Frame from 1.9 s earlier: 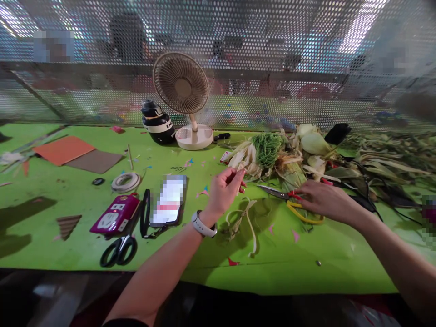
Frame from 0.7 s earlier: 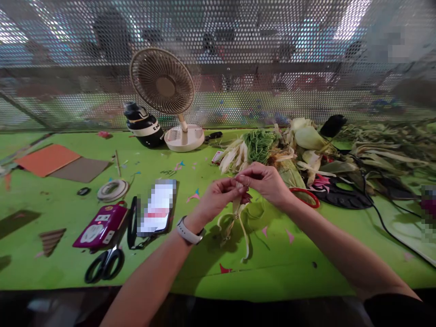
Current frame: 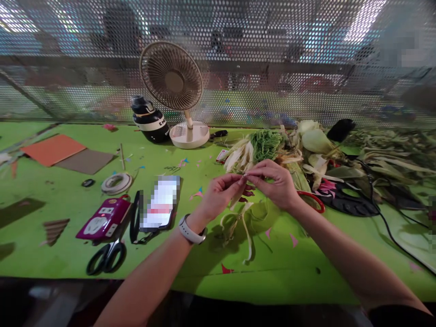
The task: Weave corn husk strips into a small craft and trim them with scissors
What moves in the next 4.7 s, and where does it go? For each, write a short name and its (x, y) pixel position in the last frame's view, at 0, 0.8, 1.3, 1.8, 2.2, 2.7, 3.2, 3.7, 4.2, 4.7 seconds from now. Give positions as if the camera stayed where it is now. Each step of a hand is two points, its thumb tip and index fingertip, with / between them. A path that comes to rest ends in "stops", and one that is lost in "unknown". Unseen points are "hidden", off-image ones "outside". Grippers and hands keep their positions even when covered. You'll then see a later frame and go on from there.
right hand: (248, 178)/(243, 176) (251, 188)/(237, 179) (249, 180)/(239, 177) (247, 179)/(241, 178) (249, 181)/(240, 179) (248, 187)/(235, 178) (253, 180)/(236, 176) (246, 181)/(240, 176) (248, 179)/(241, 178) (249, 186)/(239, 182)

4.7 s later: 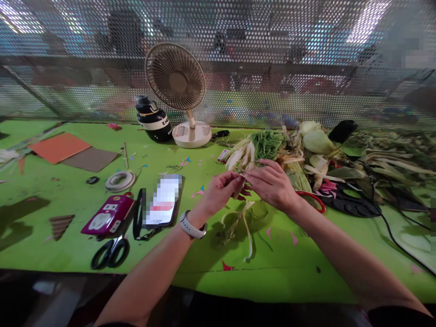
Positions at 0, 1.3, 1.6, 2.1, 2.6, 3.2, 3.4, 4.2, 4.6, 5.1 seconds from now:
short pale corn husk strip: (241, 182) (246, 185) (247, 187) (245, 188) (244, 187) (244, 187) (244, 190) (244, 188) (245, 183) (244, 183)
left hand: (247, 178)/(246, 181) (250, 184)/(250, 190) (250, 185)/(249, 191) (250, 187)/(247, 194) (250, 183)/(248, 187) (240, 178)/(247, 185) (248, 182)/(248, 187) (249, 183)/(249, 186) (251, 186)/(249, 187) (249, 182)/(248, 186)
right hand: (250, 185)/(240, 180) (249, 180)/(253, 188) (248, 180)/(253, 189) (248, 182)/(254, 191) (249, 179)/(247, 182) (254, 186)/(244, 184) (252, 191)/(248, 188) (247, 182)/(248, 185) (249, 179)/(251, 185) (250, 179)/(248, 182)

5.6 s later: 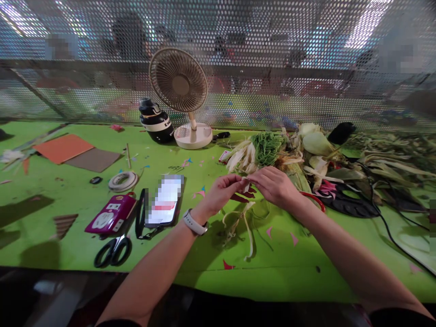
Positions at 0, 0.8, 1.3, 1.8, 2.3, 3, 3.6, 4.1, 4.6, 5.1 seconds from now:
red and yellow handled scissors: (302, 198) (302, 198) (302, 198) (289, 199) (295, 199) (259, 195) (252, 191) (252, 192) (281, 193) (304, 213)
short pale corn husk strip: (246, 185) (246, 184) (247, 188) (239, 171) (237, 170) (228, 166) (226, 165) (227, 165) (228, 164) (248, 187)
left hand: (248, 182)/(246, 186) (248, 181)/(248, 184) (251, 192)/(250, 194) (243, 175)/(243, 175) (238, 171)/(240, 172) (229, 166)/(231, 169) (229, 168)/(232, 173) (230, 170)/(232, 175) (229, 165)/(231, 168) (249, 191)/(248, 196)
right hand: (253, 184)/(245, 181) (250, 183)/(246, 183) (248, 187)/(247, 189) (308, 214)/(299, 201) (304, 211)/(309, 209) (255, 206)/(262, 202) (248, 201)/(256, 194) (248, 200)/(257, 196) (276, 201)/(288, 204) (308, 206)/(304, 202)

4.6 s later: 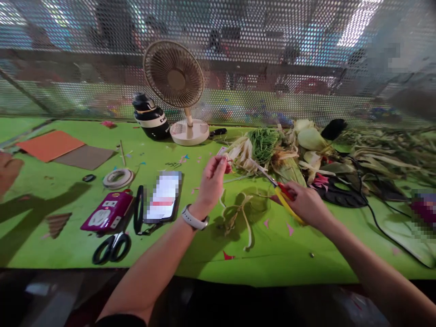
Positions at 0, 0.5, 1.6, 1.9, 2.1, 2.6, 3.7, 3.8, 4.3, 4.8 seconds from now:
red and yellow handled scissors: (278, 186) (300, 204) (303, 208) stops
short pale corn husk strip: (227, 159) (246, 181) (253, 178) (256, 177) (252, 181) (250, 178) (251, 177) (251, 177) (253, 169) (256, 183)
woven corn husk craft with trailing strips: (240, 210) (240, 210) (242, 208) (247, 183) (246, 183) (244, 181) (245, 182) (245, 182) (243, 179) (245, 185)
left hand: (228, 159)/(229, 163) (248, 184)/(246, 189) (242, 213)/(239, 209) (246, 188)/(240, 182) (245, 185)/(243, 178) (247, 187)/(243, 180) (246, 190)/(246, 183) (246, 190)/(246, 182) (242, 183)/(241, 178) (246, 188)/(245, 182)
right hand: (273, 195)/(284, 197) (303, 198)/(299, 195) (260, 178)/(255, 181) (260, 180)/(254, 184) (257, 183)/(252, 188) (253, 175)/(249, 176) (256, 178)/(249, 179) (255, 179)/(250, 178) (255, 172)/(253, 170) (255, 182)/(248, 180)

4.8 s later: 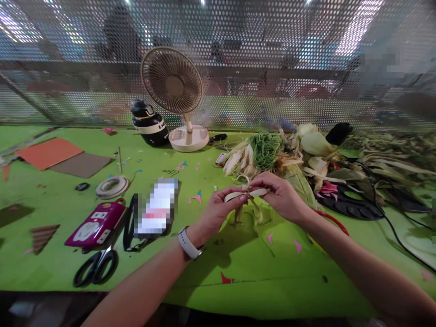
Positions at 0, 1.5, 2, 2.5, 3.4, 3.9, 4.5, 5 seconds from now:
left hand: (247, 198)/(246, 192) (249, 197)/(246, 194) (248, 195)/(245, 194) (249, 198)/(245, 199) (247, 200)/(245, 200) (246, 204)/(252, 199) (247, 206)/(254, 201) (248, 198)/(246, 195)
right hand: (257, 191)/(249, 189) (254, 192)/(251, 197) (251, 192)/(253, 193) (254, 193)/(254, 194) (256, 198)/(256, 194) (256, 194)/(256, 197) (255, 193)/(251, 194) (256, 192)/(251, 184)

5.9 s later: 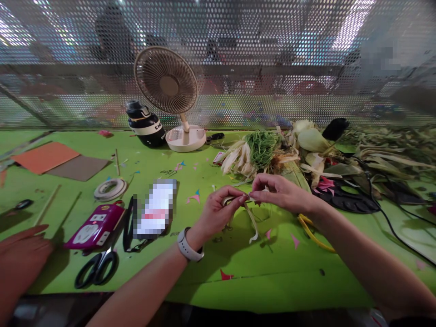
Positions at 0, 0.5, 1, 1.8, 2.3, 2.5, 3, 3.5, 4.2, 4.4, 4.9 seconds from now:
woven corn husk craft with trailing strips: (246, 201) (249, 206) (248, 210) (248, 213) (244, 197) (243, 195) (242, 196) (241, 197) (246, 204) stops
left hand: (246, 199)/(245, 198) (250, 204)/(248, 203) (252, 207)/(248, 207) (254, 213)/(253, 212) (242, 196)/(241, 191) (240, 194)/(239, 189) (242, 193)/(239, 189) (241, 193)/(238, 191) (253, 199)/(249, 201) stops
right hand: (251, 198)/(254, 198) (254, 204)/(259, 203) (255, 202)/(257, 204) (252, 203)/(247, 190) (251, 198)/(249, 199) (247, 197)/(244, 198) (246, 197)/(242, 199) (247, 201)/(243, 204) (248, 189)/(247, 193) (249, 189)/(249, 192) (251, 187)/(253, 191)

